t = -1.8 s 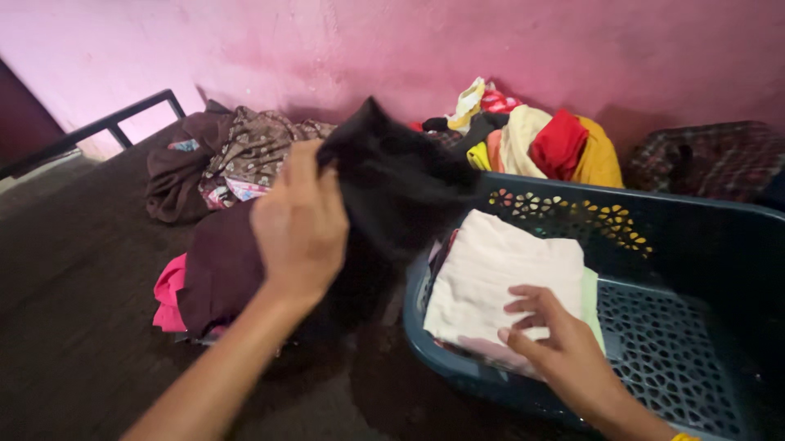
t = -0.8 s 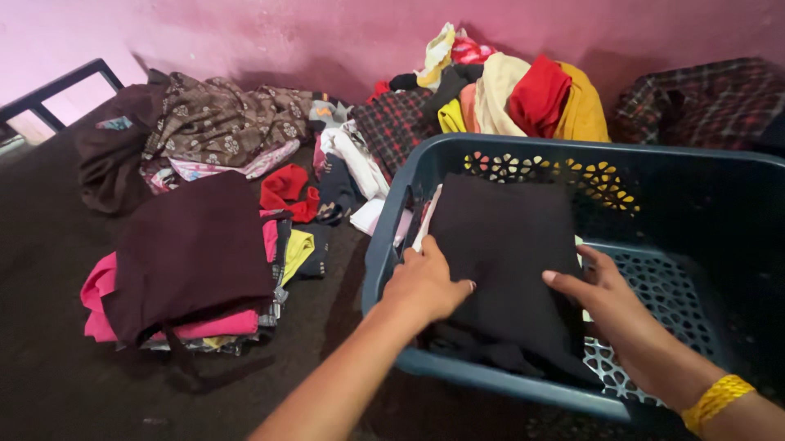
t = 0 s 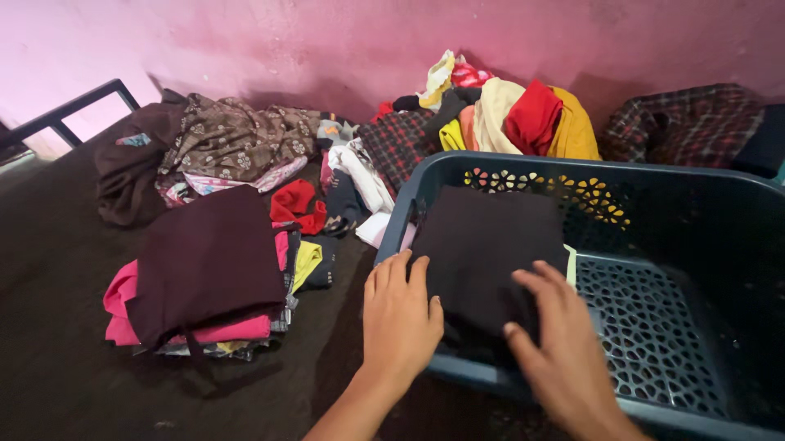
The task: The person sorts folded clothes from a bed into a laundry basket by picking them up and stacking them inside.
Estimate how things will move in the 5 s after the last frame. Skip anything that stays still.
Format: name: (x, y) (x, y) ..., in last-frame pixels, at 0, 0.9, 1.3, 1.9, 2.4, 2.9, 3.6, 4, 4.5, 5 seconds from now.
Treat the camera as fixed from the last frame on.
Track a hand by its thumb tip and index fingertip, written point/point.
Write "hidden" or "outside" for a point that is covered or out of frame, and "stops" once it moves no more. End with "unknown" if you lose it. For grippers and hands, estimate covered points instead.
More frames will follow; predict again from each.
maroon folded garment with straps: (208, 261) (208, 261) (208, 261) (201, 263) (204, 261) (208, 261) (219, 261) (213, 254) (319, 181) (545, 234)
left hand: (435, 300)/(422, 259) (357, 298)/(344, 267) (237, 327)/(213, 268) (215, 317)/(214, 281) (158, 273)/(149, 254) (215, 280)/(208, 263) (259, 317)/(257, 261) (241, 289)/(237, 260) (266, 189)/(248, 136) (482, 194)/(459, 172)
right hand: (510, 330)/(522, 274) (481, 338)/(484, 279) (476, 334)/(480, 280) (475, 327)/(483, 278) (476, 328)/(481, 279) (478, 330)/(483, 281) (467, 328)/(472, 279) (470, 327)/(473, 279) (498, 312)/(501, 265) (653, 238)/(599, 229)

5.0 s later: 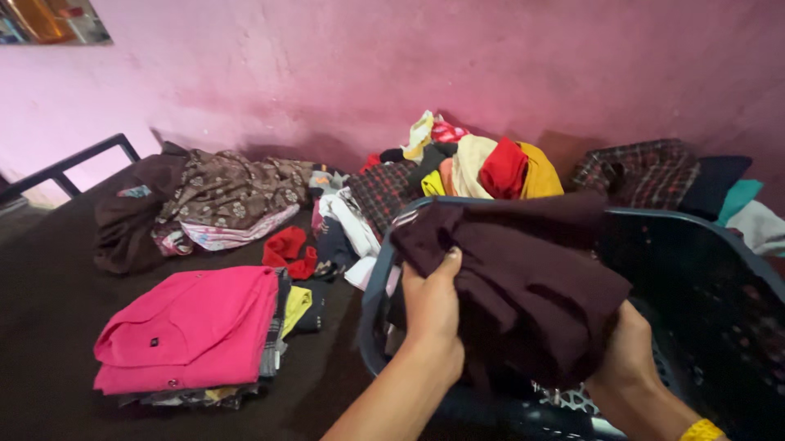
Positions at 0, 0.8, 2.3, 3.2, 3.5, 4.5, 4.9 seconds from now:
maroon folded garment with straps: (515, 282) (486, 291) (474, 288) (471, 290) stops
left hand: (456, 248)/(437, 228) (439, 304)/(401, 286) (407, 317)/(395, 312) (442, 338)/(418, 321) (466, 382)/(434, 377) (440, 345)/(423, 326) (430, 345)/(424, 325)
right hand: (608, 285)/(564, 276) (540, 336)/(551, 340) (536, 348)/(540, 313) (669, 361)/(665, 352) (570, 374)/(566, 358) (546, 367)/(549, 355) (546, 366)/(545, 347)

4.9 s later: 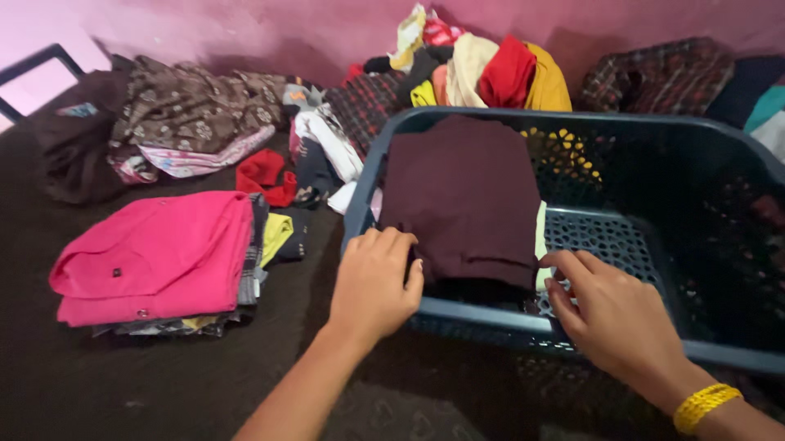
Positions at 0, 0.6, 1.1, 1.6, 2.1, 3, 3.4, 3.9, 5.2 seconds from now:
bright pink folded shirt: (157, 257) (157, 257) (157, 257) (162, 239) (164, 261) (187, 311) (118, 239) (476, 215) (484, 198)
black and grey checked shirt: (251, 267) (251, 267) (251, 267) (243, 242) (262, 249) (224, 326) stops
yellow folded top: (276, 234) (276, 234) (276, 234) (273, 222) (279, 224) (304, 246) stops
white garment with black roses: hidden hidden hidden hidden (238, 287) (239, 398) stops
left hand: (418, 262)/(412, 242) (285, 303)/(281, 252) (221, 323)/(222, 263) (215, 305)/(218, 256) (235, 305)/(235, 267) (264, 330)/(254, 300) (134, 210)/(107, 199) (517, 332)/(531, 261) (372, 260)/(351, 233)
right hand: (545, 279)/(545, 260) (393, 302)/(385, 272) (382, 312)/(398, 285) (393, 328)/(408, 297) (376, 314)/(385, 281) (379, 315)/(378, 240) (397, 313)/(395, 246) (607, 198)/(569, 213) (496, 287)/(489, 220)

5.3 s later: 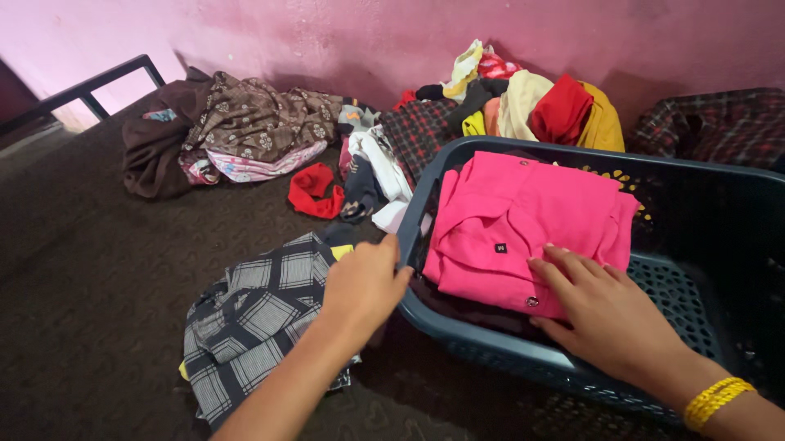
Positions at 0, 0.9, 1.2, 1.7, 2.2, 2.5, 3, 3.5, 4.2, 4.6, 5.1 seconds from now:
left hand: (408, 273)/(391, 257) (459, 284)/(470, 240) (464, 275)/(469, 235) (469, 270)/(480, 239) (453, 266)/(452, 253) (451, 274)/(464, 229) (470, 307)/(476, 250) (469, 302)/(475, 247) (352, 362)/(293, 296) (331, 330)/(302, 296) (341, 360)/(301, 301)
right hand: (537, 323)/(533, 256) (542, 311)/(544, 257) (552, 300)/(547, 265) (590, 291)/(584, 272) (588, 293)/(580, 266) (576, 297)/(567, 274) (539, 321)/(548, 255) (534, 319)/(540, 250) (477, 335)/(464, 272) (469, 335)/(460, 273) (466, 337)/(455, 277)

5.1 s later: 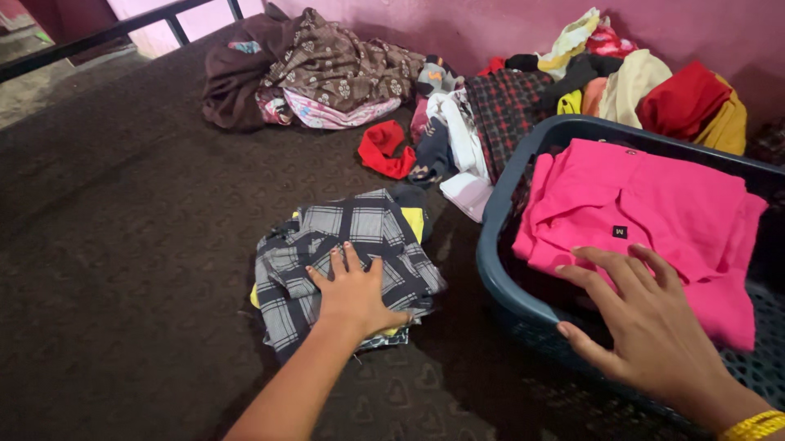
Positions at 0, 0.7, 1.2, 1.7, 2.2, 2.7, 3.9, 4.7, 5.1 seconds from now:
black and grey checked shirt: (343, 263) (325, 243) (362, 122) (610, 234) (618, 231) (671, 225) (638, 236) stops
yellow folded top: (413, 222) (413, 222) (413, 222) (413, 222) (413, 222) (413, 222) (413, 222) (342, 259) (335, 256)
left hand: (409, 322)/(374, 256) (364, 229)/(345, 236) (362, 92)/(370, 118) (615, 339)/(657, 276) (530, 223)/(481, 207) (597, 198)/(599, 169) (539, 265)/(543, 218) (409, 314)/(385, 268) (366, 267)/(364, 251)
right hand: (564, 327)/(564, 264) (567, 322)/(569, 262) (642, 296)/(673, 244) (739, 288)/(735, 275) (683, 301)/(738, 252) (720, 310)/(743, 252) (681, 309)/(705, 251) (615, 322)/(627, 285) (620, 325)/(629, 288)

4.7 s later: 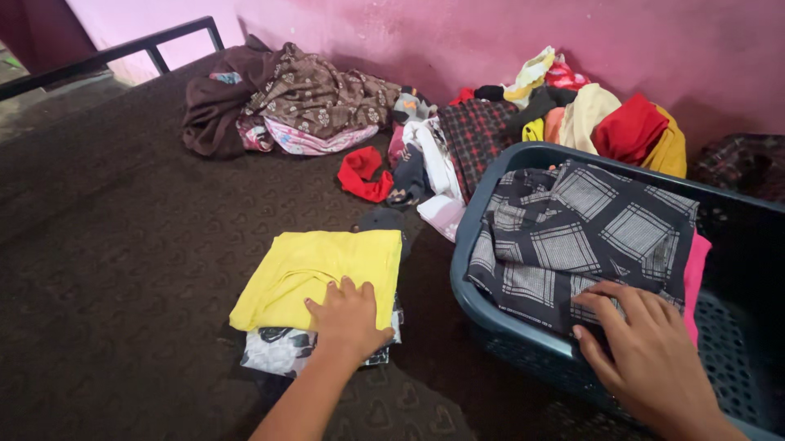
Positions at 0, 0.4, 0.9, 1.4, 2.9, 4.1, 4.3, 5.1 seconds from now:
yellow folded top: (321, 282) (316, 279) (429, 165) (596, 217) (583, 223) stops
white garment with black roses: (285, 349) (285, 349) (285, 349) (285, 349) (285, 349) (309, 304) (305, 300) (621, 217)
left hand: (386, 334)/(363, 289) (344, 289)/(342, 274) (394, 132)/(400, 116) (555, 231)/(540, 192) (503, 295)/(501, 237) (358, 309)/(353, 291) (345, 295)/(338, 276) (705, 312)/(702, 221)
right hand: (573, 332)/(582, 298) (577, 335)/(583, 301) (612, 314)/(630, 288) (662, 294)/(693, 276) (604, 314)/(620, 275) (595, 315)/(607, 271) (594, 315)/(606, 273) (681, 298)/(717, 269)

